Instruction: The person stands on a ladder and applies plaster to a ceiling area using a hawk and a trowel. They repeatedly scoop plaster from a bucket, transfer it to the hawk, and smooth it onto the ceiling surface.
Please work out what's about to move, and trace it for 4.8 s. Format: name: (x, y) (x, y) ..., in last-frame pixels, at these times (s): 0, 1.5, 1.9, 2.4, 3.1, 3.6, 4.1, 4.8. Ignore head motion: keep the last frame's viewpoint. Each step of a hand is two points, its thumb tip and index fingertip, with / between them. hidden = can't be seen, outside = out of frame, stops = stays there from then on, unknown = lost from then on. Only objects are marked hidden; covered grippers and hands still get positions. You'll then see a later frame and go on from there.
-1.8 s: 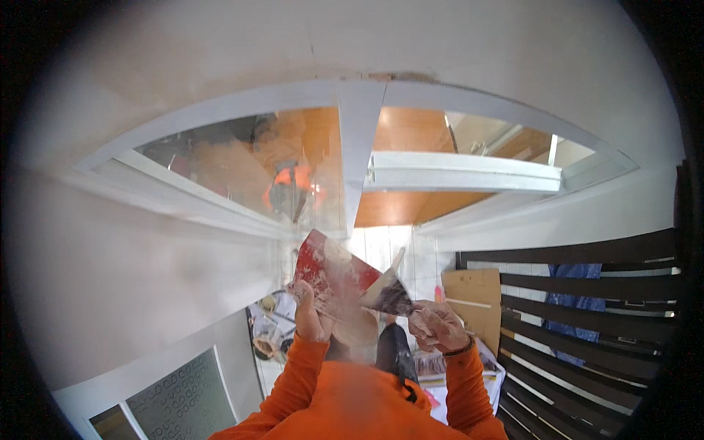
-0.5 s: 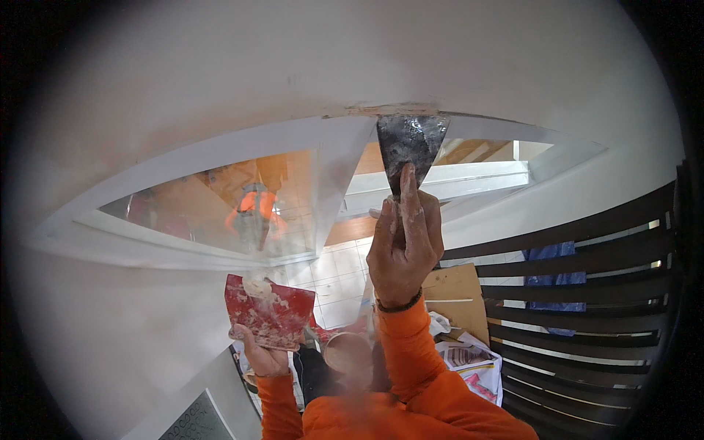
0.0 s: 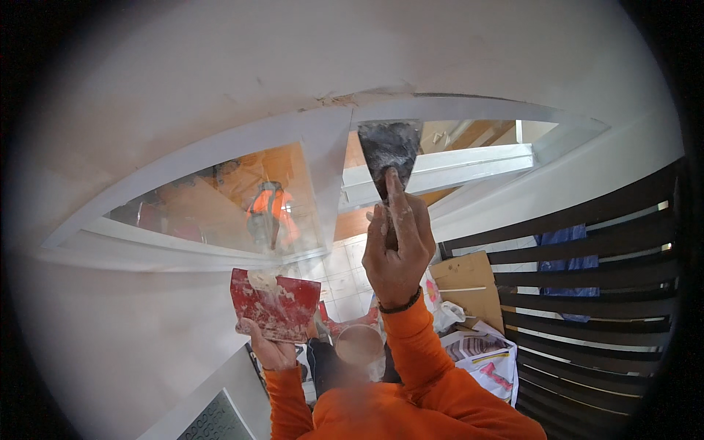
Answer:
wide red plastering scraper: (275, 305) (326, 295) (326, 283) (313, 284) (299, 283) stops
metal putty knife: (391, 165) (367, 300) (383, 298) (370, 316) (439, 133) (472, 128) (499, 149) (410, 170)
left hand: (244, 320)/(251, 297) (328, 313)/(317, 280) (314, 315)/(309, 290) (301, 315)/(297, 285) (267, 306)/(274, 277) (265, 304)/(271, 275) stops
right hand: (384, 208)/(398, 170) (385, 330)/(369, 295) (398, 323)/(382, 289) (403, 333)/(381, 309) (425, 175)/(445, 136) (456, 161)/(479, 133) (474, 194)/(502, 156) (416, 232)/(426, 180)

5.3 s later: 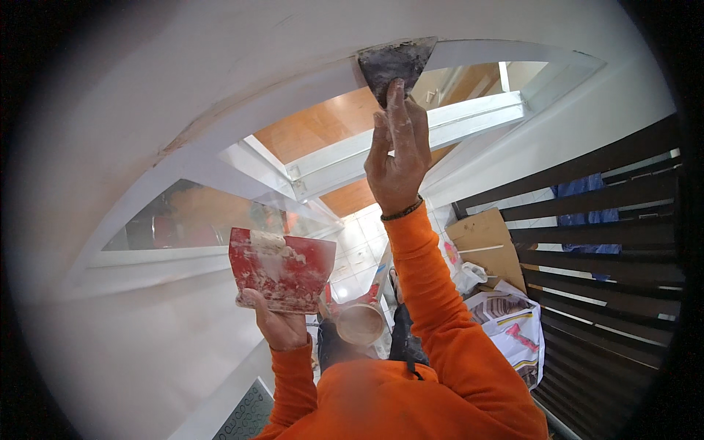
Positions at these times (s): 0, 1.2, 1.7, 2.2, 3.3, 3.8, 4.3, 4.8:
wide red plastering scraper: (280, 271) (334, 292) (299, 272) (313, 275) (310, 262) (300, 263) (300, 259) (295, 264)
metal putty knife: (394, 77) (392, 293) (447, 203) (426, 80) (439, 107) (497, 129) (498, 68) (538, 52)
left hand: (246, 291)/(256, 263) (315, 321)/(325, 303) (298, 291)/(296, 267) (299, 293)/(307, 280) (292, 279)/(295, 270) (279, 280)/(279, 261) (280, 274)/(282, 255) (279, 276)/(279, 262)
right hand: (380, 117)/(396, 84) (425, 309)/(395, 283) (466, 248)/(449, 209) (412, 122)/(435, 86) (440, 150)/(439, 102) (542, 172)/(510, 127) (530, 81)/(513, 70) (555, 95)/(548, 91)

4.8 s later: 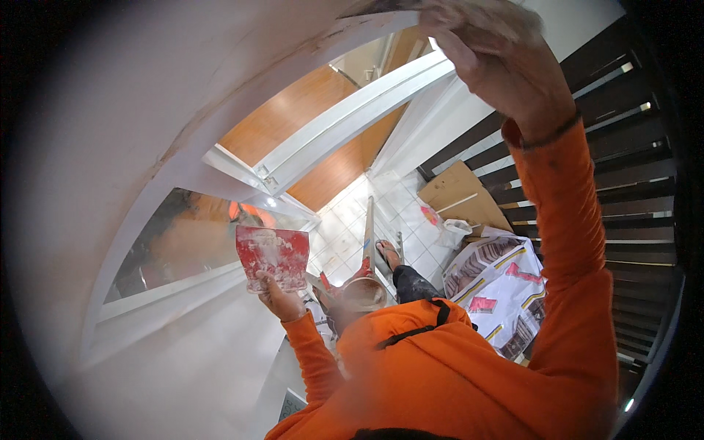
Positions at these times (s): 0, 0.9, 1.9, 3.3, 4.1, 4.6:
wide red plastering scraper: (273, 258) (270, 259) (312, 260) (359, 106) (371, 53) outside
metal putty knife: (405, 7) (372, 74) (325, 239) (403, 188) (420, 178) (422, 175)
left hand: (261, 273)/(259, 261) (258, 275)/(250, 261) (274, 269)/(278, 240) (356, 115)/(336, 99) (369, 45)/(356, 35) outside
right hand: (430, 38)/(428, 36) (374, 72)/(362, 62) (367, 247)/(334, 233) (414, 208)/(407, 191) (432, 194)/(421, 183) (435, 190)/(422, 180)

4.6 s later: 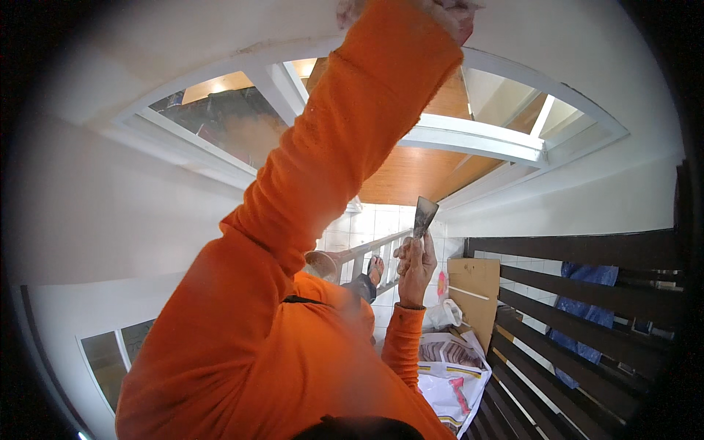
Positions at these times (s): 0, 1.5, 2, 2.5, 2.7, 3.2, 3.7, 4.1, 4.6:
wide red plastering scraper: (456, 15) (256, 188) (258, 187) (255, 188) (253, 189) (254, 189) (249, 187) (247, 187) (267, 161)
metal putty knife: (422, 220) (414, 66) (377, 61) (343, 62) (340, 61) (331, 60) (316, 60) (289, 65) (322, 123)
left hand: outside (238, 192)/(245, 177) (239, 189)/(245, 175) (236, 191)/(242, 178) (235, 191)/(241, 178) (237, 193)/(242, 180) (236, 192)/(239, 177) (233, 191)/(240, 177) (239, 158)/(252, 145)
right hand: (419, 241)/(420, 226) (402, 93)/(423, 72) (364, 98)/(394, 67) (333, 96)/(359, 67) (331, 94)/(354, 66) (321, 90)/(339, 67) (302, 94)/(324, 66) (286, 96)/(302, 70) (314, 140)/(307, 129)

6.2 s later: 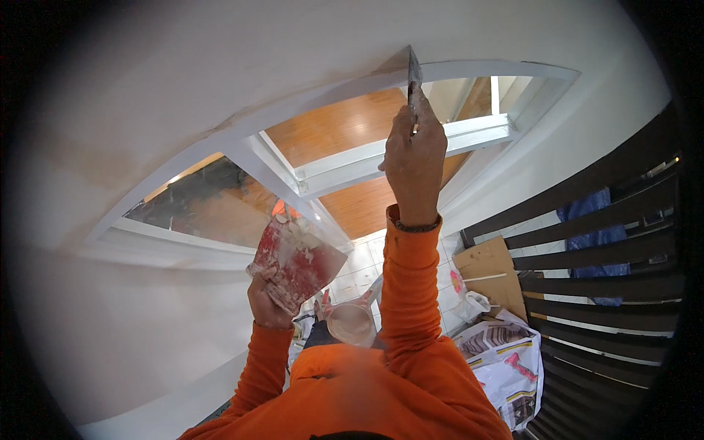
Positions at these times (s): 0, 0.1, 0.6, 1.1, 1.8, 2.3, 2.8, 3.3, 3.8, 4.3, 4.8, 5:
wide red plastering scraper: (295, 262) (290, 263) (276, 262) (259, 264) (272, 269) (284, 256) (293, 260) (275, 240) (386, 240) (386, 279) (427, 270) (415, 258)
metal putty knife: (414, 82) (403, 87) (330, 104) (390, 115) (402, 102) (343, 193) (351, 240) (364, 227) (424, 213) (407, 233) (344, 233) (354, 251)
left hand: (271, 271)/(276, 247) (269, 273)/(274, 250) (255, 272)/(257, 252) (242, 273)/(243, 257) (252, 277)/(254, 257) (257, 263)/(267, 244) (257, 262)/(268, 246) (243, 249)/(258, 222) (375, 272)/(372, 259) (409, 263)/(416, 263) (357, 239)/(368, 252) (379, 264)/(370, 266)
right hand: (403, 114)/(413, 97) (391, 119)/(403, 102) (317, 143)/(335, 116) (377, 130)/(374, 118) (398, 132)/(402, 112) (364, 214)/(350, 192) (389, 252)/(364, 239) (383, 249)/(383, 238) (407, 270)/(407, 258) (414, 283)/(405, 266) (456, 263)/(447, 256) (440, 260)/(436, 251)

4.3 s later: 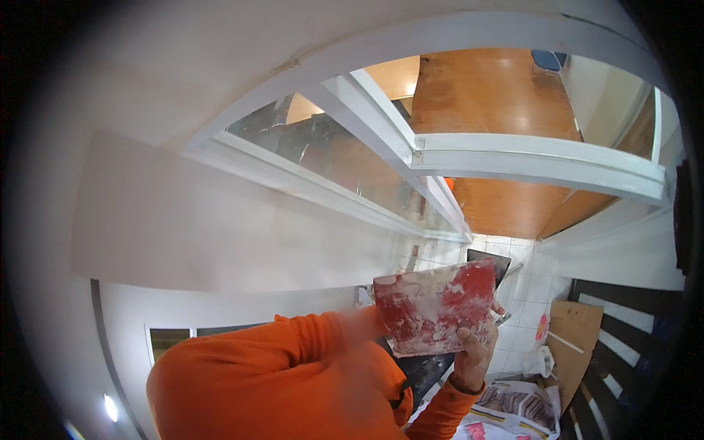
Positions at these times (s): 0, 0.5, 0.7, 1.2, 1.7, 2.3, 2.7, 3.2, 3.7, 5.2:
wide red plastering scraper: (437, 307) (494, 320) (490, 299) (489, 249) (530, 93) (444, 1) outside (534, 35) (559, 114) (478, 127)
metal putty knife: (489, 267) (423, 230) (425, 255) (330, 189) (91, 95) (88, 60) (90, 62) (93, 57) (91, 58) (88, 67)
left hand: (467, 307)/(480, 309) (433, 243)/(440, 264) (441, 286)/(436, 281) (356, 215)/(357, 207) (129, 74)/(135, 38) (158, 10)/(161, 2) (154, 12)/(154, 7) (152, 21)/(167, 11) (167, 14)/(165, 8) (139, 32)/(154, 4)
right hand: (462, 331)/(468, 304) (526, 334)/(525, 315) (512, 318)/(517, 303) (484, 293)/(501, 257) (547, 93)/(549, 70) outside (315, 33)/outside (511, 86)/outside (522, 159)/(574, 95) (471, 130)/(502, 97)

